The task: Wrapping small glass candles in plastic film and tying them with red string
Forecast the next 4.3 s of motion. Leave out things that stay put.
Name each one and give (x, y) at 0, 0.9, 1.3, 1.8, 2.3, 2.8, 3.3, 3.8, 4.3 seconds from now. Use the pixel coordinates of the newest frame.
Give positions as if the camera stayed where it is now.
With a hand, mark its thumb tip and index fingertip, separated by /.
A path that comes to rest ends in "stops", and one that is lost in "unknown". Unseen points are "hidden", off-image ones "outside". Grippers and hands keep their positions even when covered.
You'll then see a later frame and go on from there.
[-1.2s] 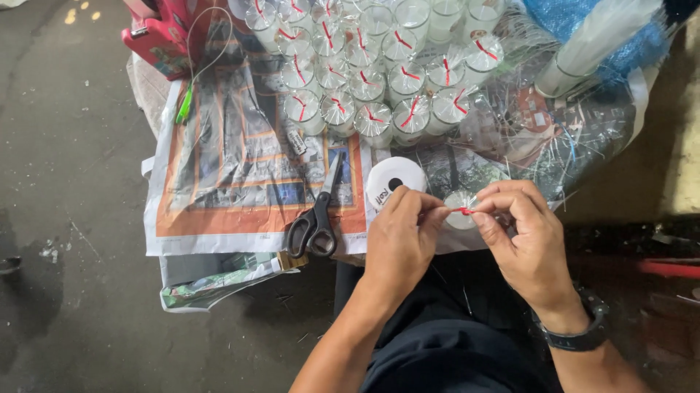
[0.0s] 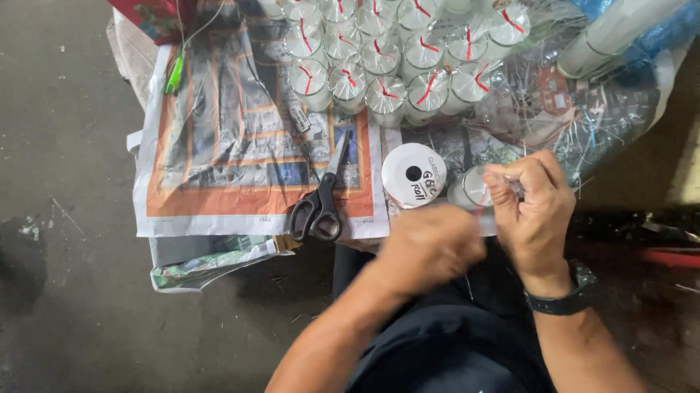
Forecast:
black-handled scissors: (324, 194) (329, 187) (427, 279) (473, 249) (441, 221) (430, 168) (354, 167) (303, 155) (299, 153)
small glass candle in plastic film: (472, 189) (474, 176) (474, 176) (474, 176) (474, 176) (481, 177) (486, 172) outside (454, 1)
thin red ribbon: (480, 210) (445, 224) (459, 213) stops
left hand: (478, 229)/(458, 243) (325, 223)/(317, 184) (435, 319)/(440, 277) (483, 291)/(480, 248) (430, 271)/(433, 210) (405, 187)/(421, 150) (343, 206)/(344, 151) (319, 176)/(294, 152) (324, 170)/(290, 151)
right hand: (483, 174)/(489, 174) (481, 214)/(502, 185) (504, 192)/(502, 189) (511, 192)/(508, 193) (523, 161)/(516, 127) (497, 154)/(496, 152) (536, 188)/(543, 154) (529, 5)/outside (443, 0)/outside

